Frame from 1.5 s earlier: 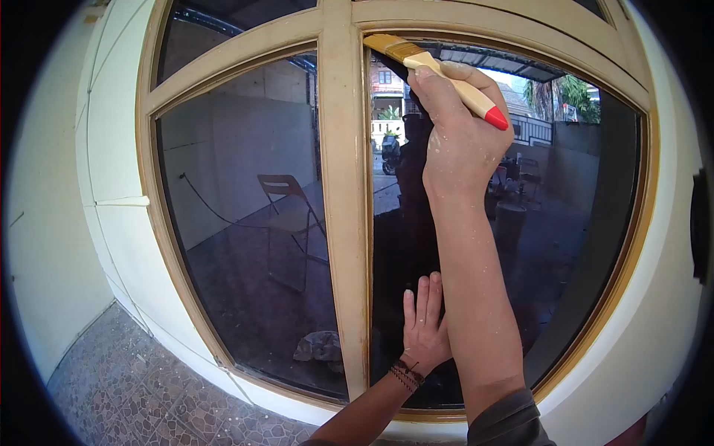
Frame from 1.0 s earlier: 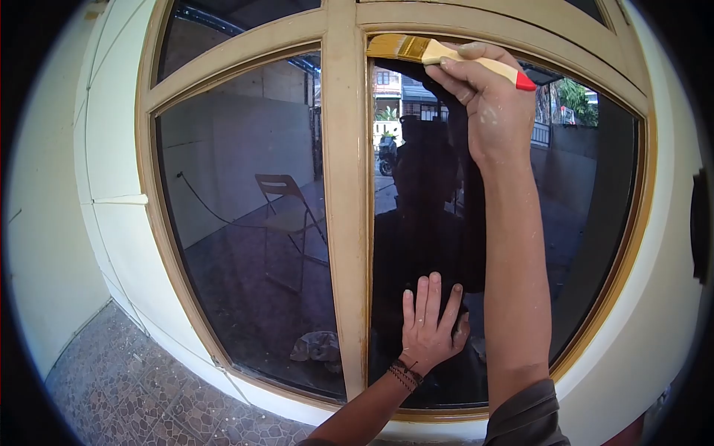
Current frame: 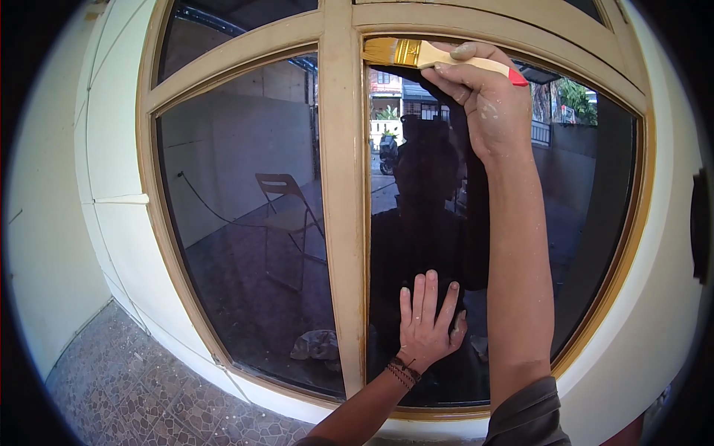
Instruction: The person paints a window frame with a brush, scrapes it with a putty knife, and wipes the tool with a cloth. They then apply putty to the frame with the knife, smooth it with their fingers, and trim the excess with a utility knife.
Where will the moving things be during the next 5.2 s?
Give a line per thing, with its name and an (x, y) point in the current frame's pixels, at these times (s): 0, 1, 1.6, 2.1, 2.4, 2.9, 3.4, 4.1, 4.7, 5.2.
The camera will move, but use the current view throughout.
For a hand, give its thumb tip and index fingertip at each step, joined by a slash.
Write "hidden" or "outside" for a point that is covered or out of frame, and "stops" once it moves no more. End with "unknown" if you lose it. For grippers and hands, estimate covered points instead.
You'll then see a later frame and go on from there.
paintbrush with red-tipped handle and ochre bristles: (440, 58) (435, 64) (459, 88) (430, 72) (439, 73) (459, 77) (500, 97) (434, 66) (436, 44) (400, 84)
right hand: (444, 67)/(453, 54) (427, 74)/(446, 66) (456, 99)/(477, 98) (427, 81)/(446, 76) (433, 80)/(454, 77) (456, 84)/(477, 83) (502, 109)/(521, 116) (440, 74)/(449, 64) (446, 48)/(447, 35) (394, 92)/(408, 80)

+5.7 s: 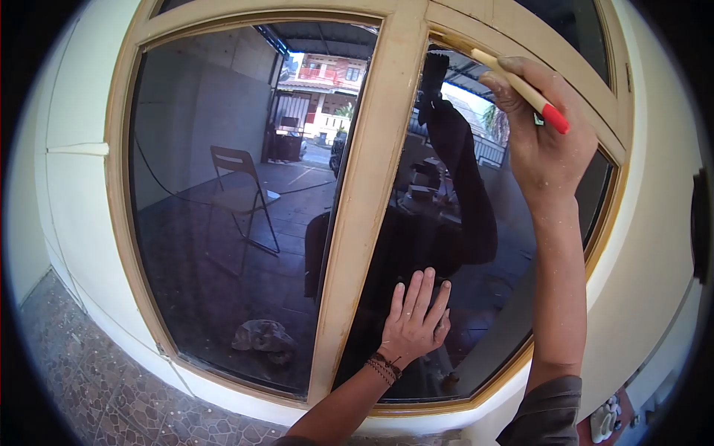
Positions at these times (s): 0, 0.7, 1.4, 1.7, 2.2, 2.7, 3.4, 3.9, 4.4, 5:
paintbrush with red-tipped handle and ochre bristles: (496, 67) (479, 44) (474, 61) (461, 68) (462, 71) (483, 84) (471, 86) (569, 117) (510, 372) (518, 385)
left hand: (445, 312)/(445, 283) (442, 312)/(445, 284) (441, 313)/(444, 284) (441, 313)/(444, 284) (440, 312)/(444, 284) (441, 313)/(444, 285) (443, 313)/(443, 284) (443, 313)/(444, 284) (446, 311)/(447, 281) (491, 119)/(460, 69)
right hand: (488, 84)/(507, 66) (461, 57)/(470, 38) (460, 79)/(462, 57) (449, 83)/(453, 63) (455, 88)/(452, 67) (471, 98)/(479, 79) (474, 105)/(478, 86) (573, 136)/(588, 126) (527, 369)/(518, 372) (533, 382)/(526, 383)

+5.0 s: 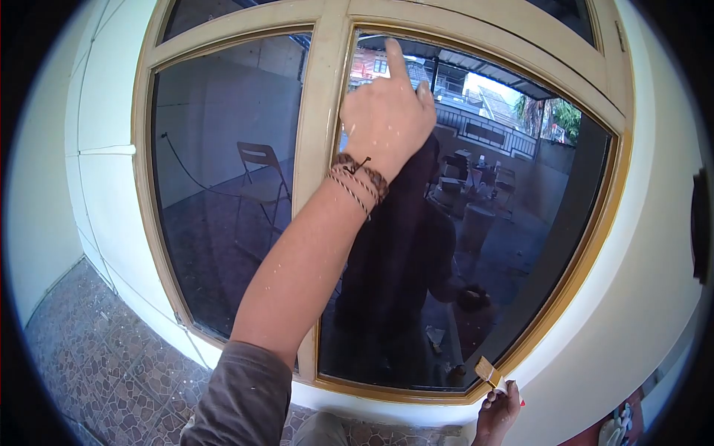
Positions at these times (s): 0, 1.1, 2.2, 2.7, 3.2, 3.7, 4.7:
paintbrush with red-tipped handle and ochre bristles: (499, 382) outside outside outside stops
putty knife with cream handle: hidden outside outside outside outside outside (379, 123)
left hand: (422, 90)/(385, 50) outside (376, 422)/(362, 435) (286, 426)/(280, 430) outside/(240, 445) outside (352, 166)/(354, 153)
right hand: (517, 382)/(509, 382) outside outside outside outside outside (396, 85)/(378, 57)

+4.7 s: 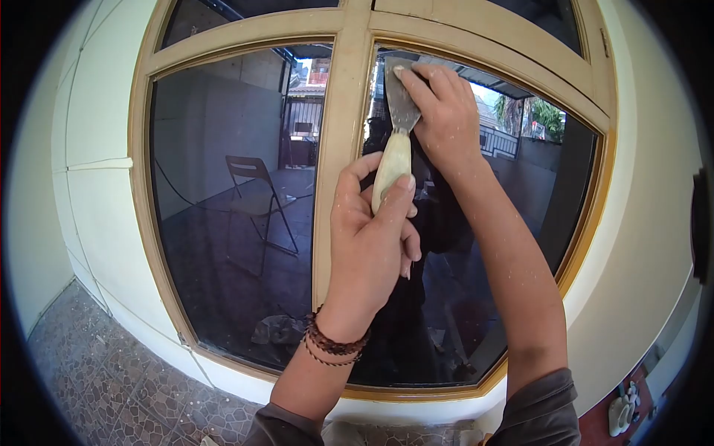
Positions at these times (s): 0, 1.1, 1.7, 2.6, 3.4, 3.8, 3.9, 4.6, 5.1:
putty knife with cream handle: (399, 134) (394, 107) (394, 100) (404, 105) (395, 101) stops
left hand: (404, 175)/(393, 163) (393, 137)/(388, 138) (390, 127)/(387, 134) (408, 133)/(396, 136) (394, 127)/(391, 134) (392, 125)/(388, 134) (390, 125)/(386, 135) (384, 119)/(383, 129) (391, 122)/(383, 129)
right hand: (419, 99)/(406, 73) (409, 81)/(393, 60) (409, 79)/(396, 59) (417, 80)/(403, 59) (411, 79)/(397, 57) stops

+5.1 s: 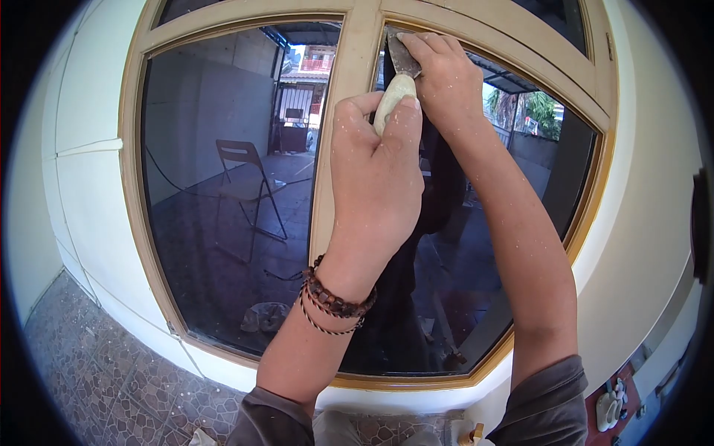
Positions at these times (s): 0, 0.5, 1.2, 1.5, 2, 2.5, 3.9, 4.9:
putty knife with cream handle: (403, 78) (409, 79) (415, 83) (414, 83) (412, 86) (406, 81) (367, 441) outside
stained white cloth: (202, 438) (202, 438) (202, 438) (202, 438) (202, 438) (202, 438) outside outside
left hand: (411, 98)/(398, 107) (419, 102)/(403, 109) (428, 107)/(407, 111) (426, 105)/(407, 109) (422, 110)/(405, 114) (417, 103)/(402, 110) outside outside
right hand: (420, 62)/(406, 39) (426, 62)/(411, 38) (430, 62)/(414, 38) (429, 62)/(413, 39) (426, 62)/(411, 39) (421, 61)/(407, 37) outside outside

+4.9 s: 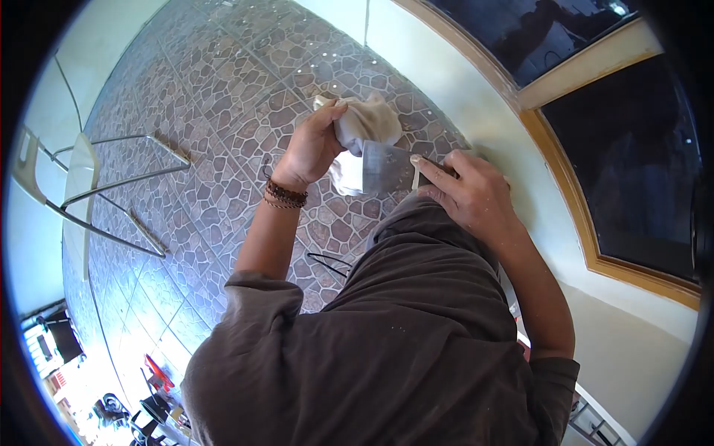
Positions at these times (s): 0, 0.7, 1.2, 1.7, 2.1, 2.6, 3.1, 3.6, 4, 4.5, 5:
putty knife with cream handle: (411, 171) (430, 151) (466, 109) (477, 149) (567, 173) (532, 197) (490, 203) (463, 207) stops
stained white cloth: (359, 134) (362, 134) (385, 134) (352, 116) (385, 138) (385, 138) (385, 138) (385, 138) (385, 138) hidden hidden
left hand: (341, 103)/(360, 104) (330, 103)/(355, 101) (341, 100)/(361, 92) (319, 88)/(318, 82) (485, 191)/(490, 176) (526, 208)/(521, 185) (481, 216)/(474, 206) (496, 187)/(474, 166) (495, 152)/(486, 172) (510, 253)/(509, 238) (516, 309)/(536, 292)
right hand: (427, 192)/(421, 160) (439, 155)/(445, 164) (456, 130)/(460, 132) (479, 175)/(474, 166) (559, 196)/(550, 208) (544, 259)/(537, 257) (506, 271)/(496, 267) (520, 292)/(501, 282) (513, 308)/(491, 302) (519, 339)/(518, 337) (515, 317)/(528, 309)

